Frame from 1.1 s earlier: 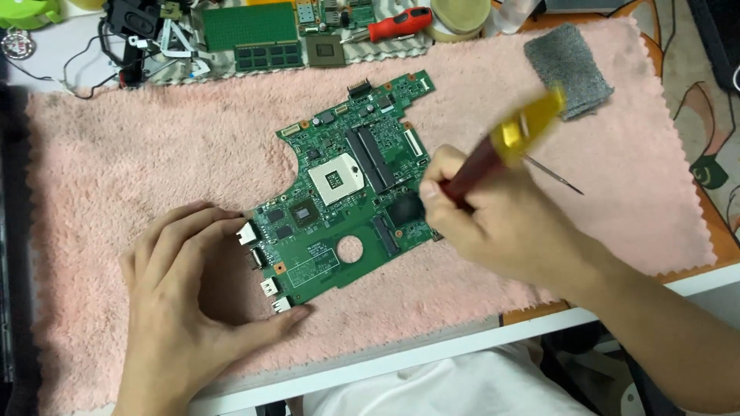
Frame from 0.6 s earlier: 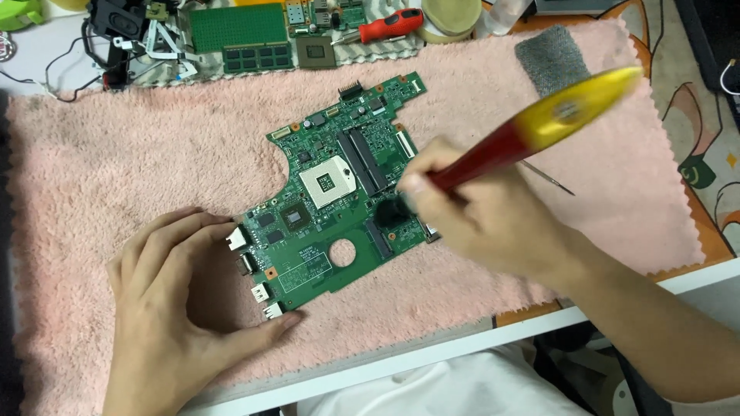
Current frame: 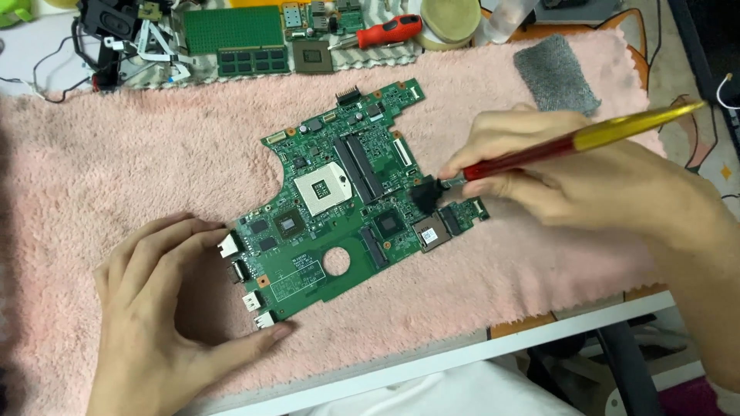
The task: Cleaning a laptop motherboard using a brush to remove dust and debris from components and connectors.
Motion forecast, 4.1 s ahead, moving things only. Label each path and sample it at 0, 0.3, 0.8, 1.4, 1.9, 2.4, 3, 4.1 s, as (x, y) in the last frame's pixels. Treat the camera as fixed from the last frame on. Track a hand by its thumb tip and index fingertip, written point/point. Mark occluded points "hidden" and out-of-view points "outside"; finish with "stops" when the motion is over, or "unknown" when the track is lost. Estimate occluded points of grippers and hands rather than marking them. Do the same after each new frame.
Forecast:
red and gold handled brush: (555, 148) (530, 161) (472, 154) (439, 198) (444, 206) (593, 130) (551, 165) (447, 222)
right hand: (462, 189)/(438, 182) (464, 185)/(442, 192) (434, 191)/(420, 189) (435, 225)/(415, 215) (411, 246)/(411, 255) (504, 193)/(484, 183) (499, 206)/(493, 215) (454, 253)/(450, 242)

